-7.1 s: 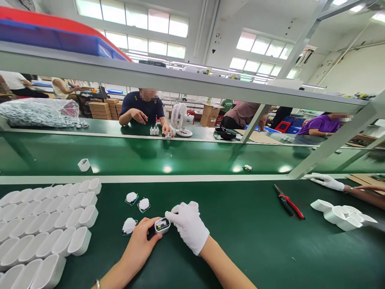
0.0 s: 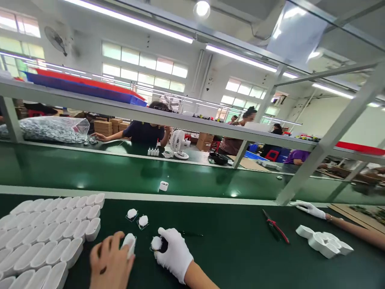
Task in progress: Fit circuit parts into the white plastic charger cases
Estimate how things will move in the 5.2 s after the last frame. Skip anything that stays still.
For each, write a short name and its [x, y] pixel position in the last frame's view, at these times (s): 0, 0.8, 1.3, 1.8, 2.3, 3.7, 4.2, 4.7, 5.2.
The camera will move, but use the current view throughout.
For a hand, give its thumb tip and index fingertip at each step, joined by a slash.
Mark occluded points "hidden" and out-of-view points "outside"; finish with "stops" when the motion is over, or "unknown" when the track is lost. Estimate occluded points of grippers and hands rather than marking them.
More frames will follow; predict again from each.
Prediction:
white plastic charger case: [129, 245] [155, 246] [153, 246] [155, 242] [161, 239] [168, 242] [163, 234] stops
circuit board with white pad: [156, 243] [161, 234] [155, 243] [149, 252] [154, 252] [153, 241] stops
black tweezers: [192, 234] [192, 234] [192, 234] [192, 234] [192, 234] [174, 225] [174, 233] stops
left hand: [121, 248]/[126, 245] [150, 247]/[155, 240] [143, 243]/[149, 239] [144, 244]/[155, 235] [159, 261]/[157, 225] [166, 238]/[162, 227] [155, 241]/[155, 232] stops
right hand: [158, 246]/[157, 239] [162, 241]/[167, 224] unknown

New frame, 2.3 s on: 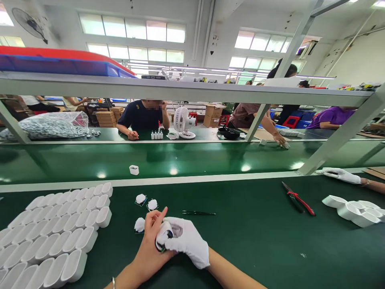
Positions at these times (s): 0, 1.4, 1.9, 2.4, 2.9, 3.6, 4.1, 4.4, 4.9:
white plastic charger case: [164, 237] [177, 230] [170, 225] [169, 226] [170, 227] [167, 228] [177, 197] [181, 185] [186, 171]
circuit board with white pad: [164, 238] [166, 223] [167, 220] [167, 222] [166, 222] hidden hidden hidden hidden
black tweezers: [199, 213] [186, 207] [186, 215] [184, 215] [184, 216] [196, 214] stops
left hand: [173, 243]/[167, 210] [179, 220]/[174, 209] [167, 225]/[167, 216] [166, 226]/[168, 217] [166, 225]/[167, 217] [157, 225]/[163, 205] [117, 209]/[114, 207] [111, 211]/[114, 209] [107, 210]/[115, 200]
right hand: [163, 244]/[162, 233] [182, 207]/[181, 207] [180, 213]/[179, 219] [175, 215]/[176, 220] [171, 215]/[173, 219] [167, 228]/[162, 224] unknown

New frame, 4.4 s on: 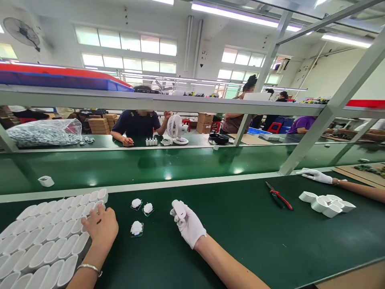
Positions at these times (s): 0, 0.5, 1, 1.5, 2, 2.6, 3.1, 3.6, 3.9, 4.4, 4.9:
white plastic charger case: [174, 186] [179, 173] [167, 177] stops
white plastic charger case: [99, 207] [100, 207] [112, 207] [149, 216] [157, 223] [150, 225] [148, 230] [148, 233] [151, 232] [154, 243] [161, 224]
circuit board with white pad: [148, 209] [148, 209] [147, 208] [163, 218] [167, 213] [161, 223] [161, 224] [155, 234] [155, 231] [157, 244] [163, 225]
left hand: [107, 216]/[110, 214] [103, 215]/[110, 206] [112, 211]/[122, 204] [150, 220]/[157, 213] [155, 232]/[159, 214] [154, 226]/[156, 211] [148, 224]/[154, 211] [148, 223]/[154, 218] [149, 222]/[155, 219] [156, 232]/[160, 232] [164, 231]/[161, 216]

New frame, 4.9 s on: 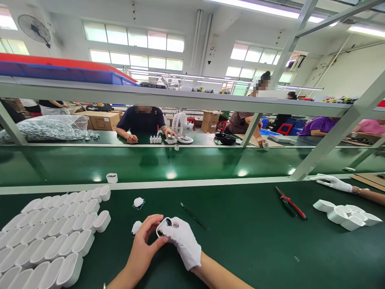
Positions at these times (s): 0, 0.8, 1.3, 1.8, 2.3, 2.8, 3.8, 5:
circuit board with white pad: [165, 228] [160, 221] [160, 222] [160, 221] [162, 223] [162, 224] hidden hidden
black tweezers: [194, 216] [176, 213] [177, 213] [177, 213] [178, 215] [178, 215] [190, 211] hidden
left hand: [166, 234]/[163, 218] [160, 219]/[163, 216] [162, 222]/[164, 215] [161, 221]/[162, 215] [163, 224]/[164, 216] [164, 226]/[164, 218] [153, 234]/[162, 229] [108, 216]/[110, 213]
right hand: [158, 227]/[163, 228] [179, 211]/[175, 213] [183, 210]/[177, 214] [184, 210]/[178, 214] [180, 212]/[176, 216] [180, 212]/[177, 216] [190, 207]/[186, 208] [185, 171]/[187, 166]

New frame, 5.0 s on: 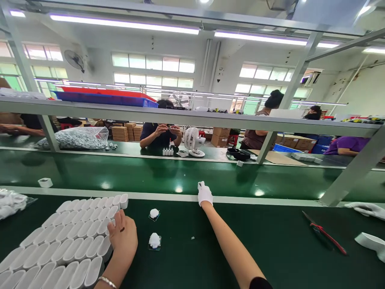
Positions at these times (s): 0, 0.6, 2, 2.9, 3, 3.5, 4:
white plastic charger case: [201, 186] [162, 188] stops
white plastic charger case: [118, 225] [119, 224] [162, 225] [167, 228] [170, 229] [174, 226] [158, 212]
circuit board with white pad: [154, 214] [164, 216] [169, 226] [169, 228] [172, 229] [175, 225] [157, 210]
left hand: [126, 223]/[128, 221] [129, 222]/[135, 223] [157, 231]/[168, 212] [163, 231]/[171, 214] [165, 234]/[174, 217] [175, 231]/[172, 217] [156, 210]/[159, 210]
right hand: [199, 185]/[200, 180] [170, 222]/[158, 220] [175, 230]/[169, 226] [172, 227]/[173, 205] [171, 229]/[166, 213] [171, 220]/[169, 220] [200, 233]/[200, 230]

